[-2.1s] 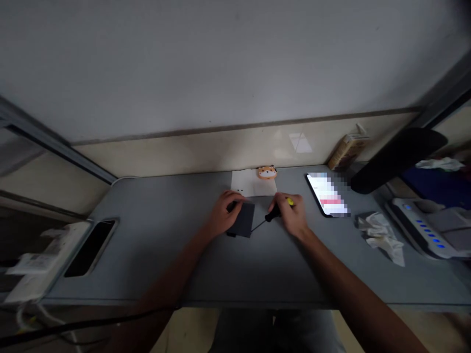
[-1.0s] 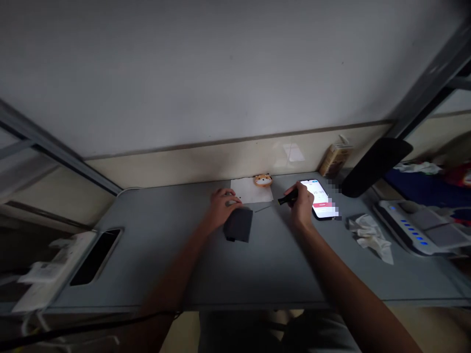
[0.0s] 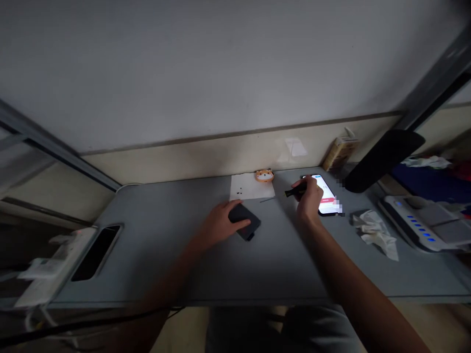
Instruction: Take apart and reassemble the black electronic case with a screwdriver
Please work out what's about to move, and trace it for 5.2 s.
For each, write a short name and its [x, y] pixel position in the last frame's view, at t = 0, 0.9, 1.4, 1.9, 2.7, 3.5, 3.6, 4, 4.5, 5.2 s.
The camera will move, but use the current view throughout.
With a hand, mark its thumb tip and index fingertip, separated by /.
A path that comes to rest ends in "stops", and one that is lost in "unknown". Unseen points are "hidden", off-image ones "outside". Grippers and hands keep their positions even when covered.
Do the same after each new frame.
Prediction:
black and yellow screwdriver: [291, 192] [270, 209] [260, 214] [277, 205] [268, 212] [296, 189] [297, 189] [262, 196] [244, 193] [245, 188]
black case lid: hidden [249, 212] [248, 213] [269, 210] [278, 209] stops
left hand: [247, 223]/[244, 204] [231, 206]/[237, 194] [235, 213]/[239, 199] [233, 214]/[237, 210] [249, 225]/[249, 223] [262, 192]/[260, 192] [255, 190]/[255, 191] [236, 203]/[238, 206] [236, 205]/[240, 210] [236, 208]/[238, 214]
right hand: [308, 171]/[294, 187] [275, 198]/[266, 211] [254, 208]/[250, 220] [281, 189]/[275, 207] [270, 197]/[264, 216] [314, 172]/[299, 184] [317, 172]/[300, 185] [265, 179]/[262, 197] [242, 177]/[244, 191] [251, 172]/[252, 179]

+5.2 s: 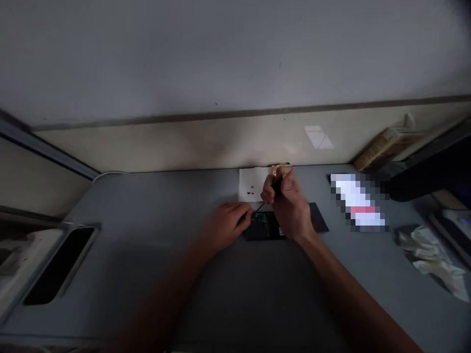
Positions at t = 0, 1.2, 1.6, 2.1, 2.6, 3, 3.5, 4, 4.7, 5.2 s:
black and yellow screwdriver: [271, 194] [274, 193] [275, 194] [278, 196] [293, 190] [343, 181] [377, 178] [329, 191] [303, 203] [304, 203]
black case lid: [309, 219] [309, 219] [309, 219] [309, 219] [309, 219] [309, 219] [309, 219] [309, 219] [299, 221] [299, 219]
green circuit board: [266, 225] [266, 225] [266, 225] [266, 225] [266, 225] [266, 225] [271, 224] [262, 209] [293, 269] [286, 261]
left hand: [248, 213]/[250, 220] [248, 213]/[248, 221] [248, 212]/[248, 219] [249, 212]/[250, 218] [251, 211]/[251, 215] [269, 189]/[270, 192] [279, 232]/[282, 206] [267, 217]/[270, 194] [305, 294]/[308, 253] [265, 224]/[265, 226]
right hand: [285, 171]/[280, 181] [296, 168]/[276, 185] [296, 170]/[278, 186] [295, 172]/[277, 187] [331, 155]/[305, 176] [387, 154]/[364, 169] [430, 142]/[387, 164] [304, 194]/[304, 194] [297, 221]/[289, 205] [294, 217]/[289, 205]

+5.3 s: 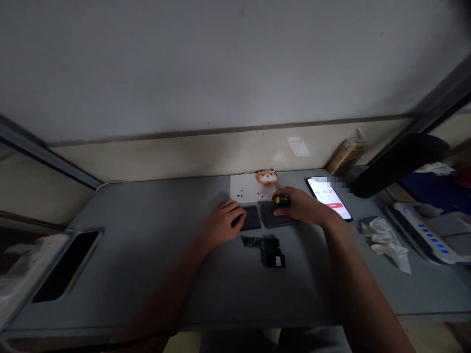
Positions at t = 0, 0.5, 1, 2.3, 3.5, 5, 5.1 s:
black and yellow screwdriver: [282, 200] [280, 199] [279, 199] [279, 198] [280, 252] [302, 191] [294, 188]
green circuit board: [268, 250] [268, 250] [270, 251] [265, 242] [265, 245] [249, 218] [251, 220]
left hand: [244, 215]/[246, 220] [244, 209]/[246, 214] [280, 265]/[275, 244] [233, 204]/[223, 217] [225, 203]/[221, 214] [247, 224]/[250, 205] [255, 234]/[257, 206]
right hand: [275, 212]/[271, 203] [273, 210]/[268, 201] [271, 209]/[269, 200] [270, 209]/[268, 200] [275, 266]/[267, 250] [317, 170]/[300, 181] [307, 168]/[296, 185]

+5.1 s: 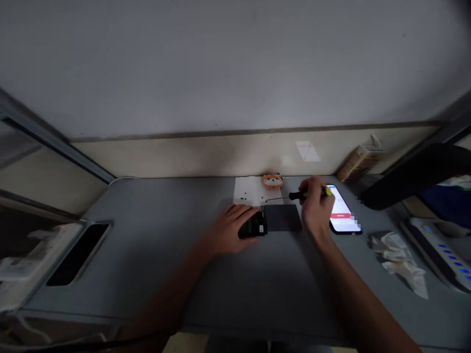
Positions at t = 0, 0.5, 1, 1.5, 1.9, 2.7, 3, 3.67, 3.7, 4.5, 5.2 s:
black and yellow screwdriver: [299, 195] [286, 198] [293, 198] [289, 199] [285, 202] [281, 205] [277, 205] [273, 207] [273, 207] [274, 207] [271, 211]
left hand: [256, 239]/[260, 211] [257, 235]/[259, 207] [256, 235]/[257, 209] [258, 232]/[256, 210] [252, 218]/[252, 220] [251, 218]/[252, 220] [257, 230]/[258, 214] [256, 235]/[258, 212] [256, 235]/[258, 212] [255, 234]/[258, 217] [255, 234]/[256, 226]
right hand: [314, 175]/[302, 192] [292, 182]/[288, 198] [304, 177]/[297, 192] [300, 177]/[292, 193] [292, 181]/[287, 196] [284, 182]/[283, 197] [276, 192]/[278, 199] [267, 196]/[272, 202] [267, 196]/[272, 202] [268, 196]/[273, 201] [263, 200]/[271, 206]

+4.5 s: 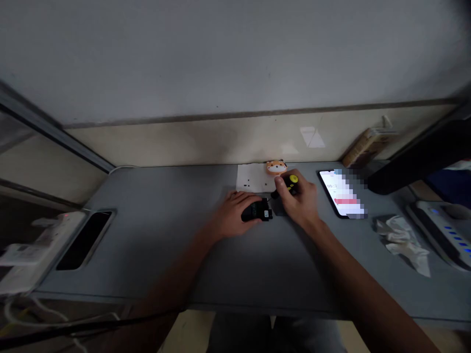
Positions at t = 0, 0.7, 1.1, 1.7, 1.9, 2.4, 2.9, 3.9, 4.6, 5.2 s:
black and yellow screwdriver: [280, 190] [277, 194] [277, 189] [277, 186] [282, 189] [285, 189] [288, 189] [289, 187] [284, 183] [289, 185]
left hand: [259, 219]/[262, 202] [259, 219]/[261, 212] [258, 219]/[260, 208] stops
right hand: [274, 179]/[279, 185] [269, 183]/[276, 189] [271, 177]/[271, 184] [291, 165]/[279, 177] [282, 170]/[287, 181] [283, 169]/[289, 179] [283, 169]/[287, 179] [284, 166]/[292, 179] [299, 162]/[288, 172] [295, 163]/[294, 176]

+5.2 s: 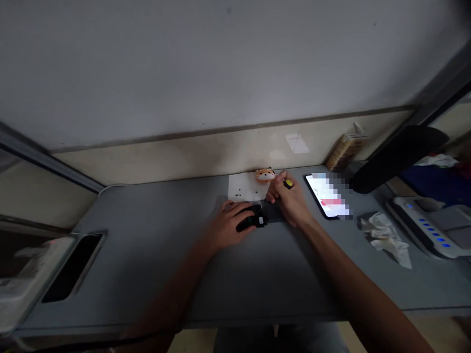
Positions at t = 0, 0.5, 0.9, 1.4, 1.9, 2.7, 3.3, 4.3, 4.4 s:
black and yellow screwdriver: [274, 193] [274, 180] [273, 182] [268, 187] [263, 190] [257, 193] [241, 195] [253, 192] [252, 193]
left hand: [254, 225]/[255, 217] [252, 223]/[254, 216] [240, 205]/[241, 198] [240, 203]/[241, 204] [234, 203]/[238, 199] [231, 207]/[238, 211] stops
right hand: [276, 174]/[279, 185] [277, 172]/[275, 174] [283, 170]/[276, 176] [278, 172]/[271, 179] [268, 178]/[264, 181] [260, 184]/[260, 188] [237, 188]/[238, 189] [246, 173]/[257, 182] [259, 166]/[253, 176]

